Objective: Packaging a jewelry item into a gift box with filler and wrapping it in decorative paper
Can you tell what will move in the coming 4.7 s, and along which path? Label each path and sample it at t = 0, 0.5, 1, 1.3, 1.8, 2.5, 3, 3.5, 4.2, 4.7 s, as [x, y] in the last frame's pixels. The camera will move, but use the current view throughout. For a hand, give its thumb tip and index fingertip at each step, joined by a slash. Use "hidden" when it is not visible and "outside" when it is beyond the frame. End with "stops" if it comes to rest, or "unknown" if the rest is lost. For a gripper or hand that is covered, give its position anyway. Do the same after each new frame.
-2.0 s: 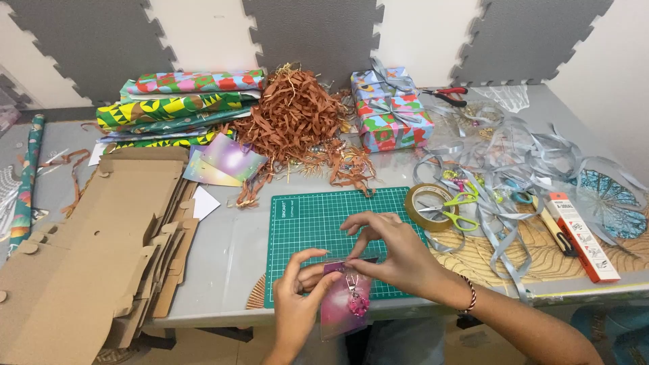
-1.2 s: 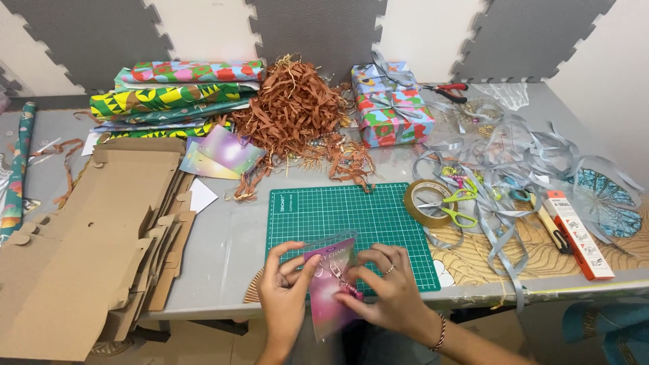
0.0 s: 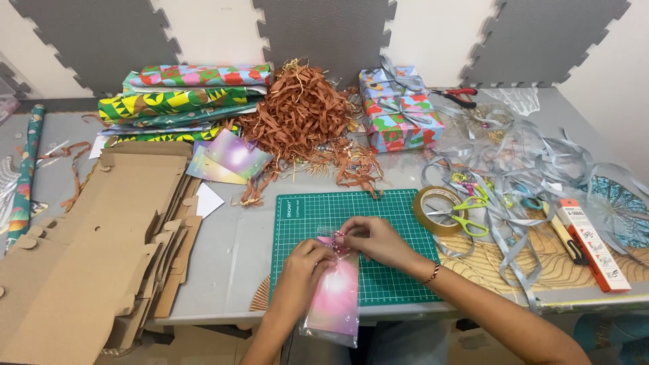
pink jewelry card with charm in clear sleeve: [334, 287] [341, 292] [340, 288] [346, 289] [348, 276] [344, 290] [353, 282] [364, 289] [359, 280] [357, 282]
left hand: [334, 262]/[336, 260] [339, 265]/[339, 264] [336, 266]/[353, 241] [324, 253]/[317, 221] [333, 257]/[334, 233] [337, 247]/[341, 234] [343, 248]/[353, 241] [344, 255]/[346, 248] [352, 268]/[357, 265] [353, 268]/[357, 265]
right hand: [336, 239]/[339, 242] [348, 230]/[341, 248] [346, 251]/[347, 245] [346, 237]/[347, 238] [353, 244]/[344, 239] [354, 266]/[360, 258] [367, 251]/[366, 222] [382, 245]/[382, 230] [369, 276]/[362, 255] [363, 281]/[360, 257]

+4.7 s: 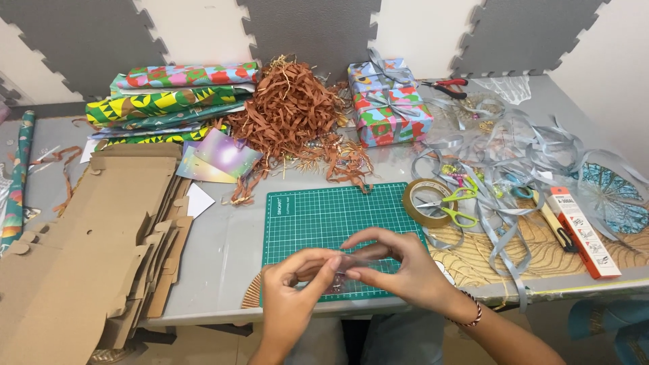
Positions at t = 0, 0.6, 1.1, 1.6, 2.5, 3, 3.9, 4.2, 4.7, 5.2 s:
pink jewelry card with charm in clear sleeve: [342, 276] [352, 297] [343, 281] [345, 280] [412, 259] [414, 238] [445, 237] stops
brown cardboard folding box: [81, 241] [81, 241] [81, 241] [81, 241] [81, 241] [44, 258] [288, 250] [286, 248] [294, 246] [295, 242]
left hand: [336, 261]/[341, 258] [332, 278]/[333, 266] [316, 279]/[331, 281] [322, 269]/[336, 268] [109, 358]/[88, 312] outside [368, 308]/[363, 305] [321, 286]/[324, 294] [365, 332]/[348, 287] [361, 315]/[346, 275]
right hand: [348, 275]/[345, 250] [376, 257]/[369, 251] [390, 278]/[368, 275] [371, 261]/[384, 249] [444, 241]/[447, 228] [454, 237]/[456, 226] [455, 248]/[462, 231] [372, 291]/[365, 291] [355, 302]/[349, 297] [349, 314]/[350, 308]

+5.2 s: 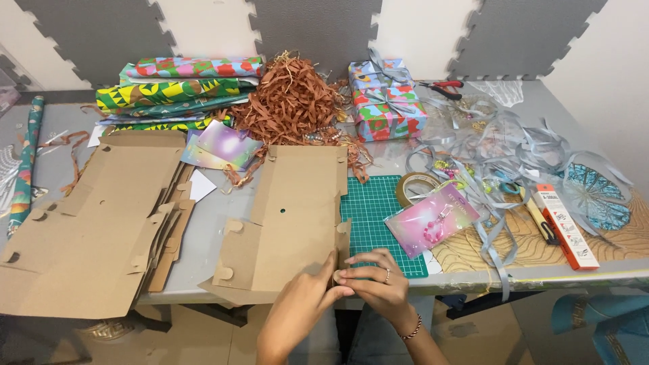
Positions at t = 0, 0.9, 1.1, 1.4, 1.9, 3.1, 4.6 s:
brown cardboard folding box: [292, 223] [302, 218] [302, 218] [305, 216] [308, 217] [308, 218] [301, 224]
left hand: [352, 288]/[340, 254] [338, 300]/[337, 249] [333, 298]/[335, 248] [332, 306]/[340, 253] [344, 299]/[341, 252] [345, 270]/[365, 248] [336, 217]/[339, 223]
right hand: [341, 285]/[341, 279] [349, 282]/[340, 280] [342, 281]/[338, 280] [336, 287]/[334, 286] [345, 281]/[351, 255] [359, 217]/[356, 218] [352, 247]/[353, 249]

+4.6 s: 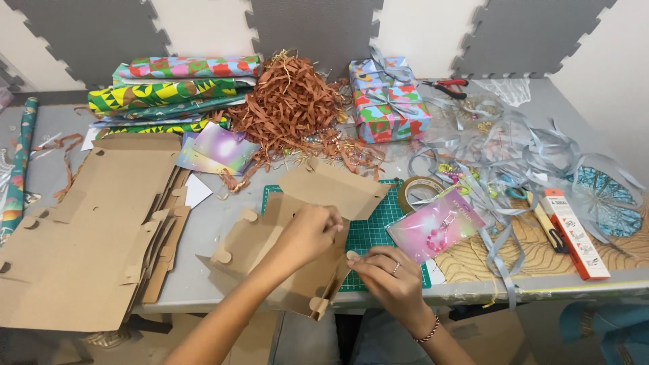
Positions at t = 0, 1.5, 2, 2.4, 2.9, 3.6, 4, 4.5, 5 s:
brown cardboard folding box: [299, 233] [290, 248] [293, 250] [308, 214] [320, 223] [306, 247] [298, 240] stops
left hand: [335, 227]/[339, 234] [329, 273]/[335, 262] [270, 258]/[283, 243] [218, 294]/[233, 267] [283, 289]/[292, 278] [335, 322]/[337, 320] [330, 300]/[333, 294] [341, 280]/[345, 250] [337, 280]/[353, 269]
right hand: [352, 262]/[353, 264] [343, 264]/[341, 262] [344, 262]/[332, 262] [368, 192]/[345, 198] [318, 297]/[309, 298] [343, 272]/[343, 277] [355, 316]/[347, 307] [351, 295]/[351, 302] [360, 284]/[357, 284]

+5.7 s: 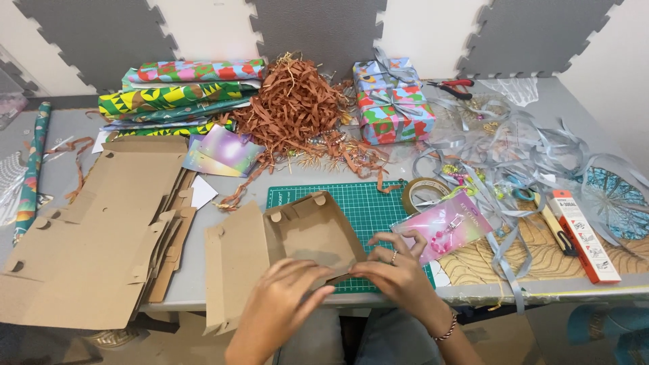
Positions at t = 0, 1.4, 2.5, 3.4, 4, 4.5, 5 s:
brown cardboard folding box: [284, 253] [284, 252] [293, 225] [295, 225] [316, 220] [313, 218] [309, 216]
rust-brown shredded paper pile: [295, 104] [295, 104] [295, 104] [284, 59] [286, 102] stops
bunch of tan crinkle paper filler: hidden hidden hidden [271, 63] [271, 68] [278, 11] outside
left hand: [332, 290]/[329, 272] [325, 302]/[312, 291] [272, 261]/[280, 257] [265, 258]/[274, 254] [293, 260]/[297, 251] unknown
right hand: [355, 271]/[353, 271] [321, 283]/[323, 282] [306, 114]/[305, 114] outside [280, 78]/[262, 48] [276, 3]/outside outside

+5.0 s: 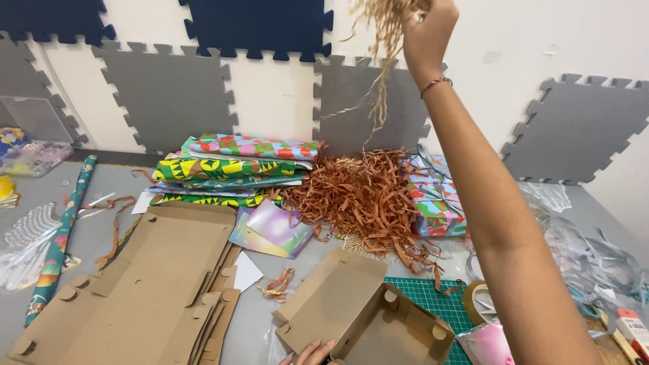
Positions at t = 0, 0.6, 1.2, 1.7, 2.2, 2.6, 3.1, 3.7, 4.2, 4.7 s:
brown cardboard folding box: [363, 319] [358, 325] [356, 325] [356, 322] [364, 326] stops
bunch of tan crinkle paper filler: [390, 20] [466, 86] [367, 341] [383, 343] [398, 356] stops
small tuft of brown and tan paper shreds: [277, 286] [277, 286] [277, 286] [277, 286] [277, 286] [277, 286] [277, 286] [334, 268] [410, 332] [396, 336]
left hand: [330, 358]/[337, 349] [324, 361]/[340, 359] outside outside outside outside/[342, 361] [246, 308]/[262, 282] [327, 274]/[328, 264] [405, 327]/[407, 321] [381, 352]/[384, 348]
right hand: [411, 3]/[410, 2] [410, 172]/[417, 155] outside/[385, 361] outside [335, 249]/[345, 255] [326, 264]/[341, 270] [383, 323]/[389, 333] [446, 354]/[428, 343] [397, 337]/[391, 320] [414, 356]/[399, 342]

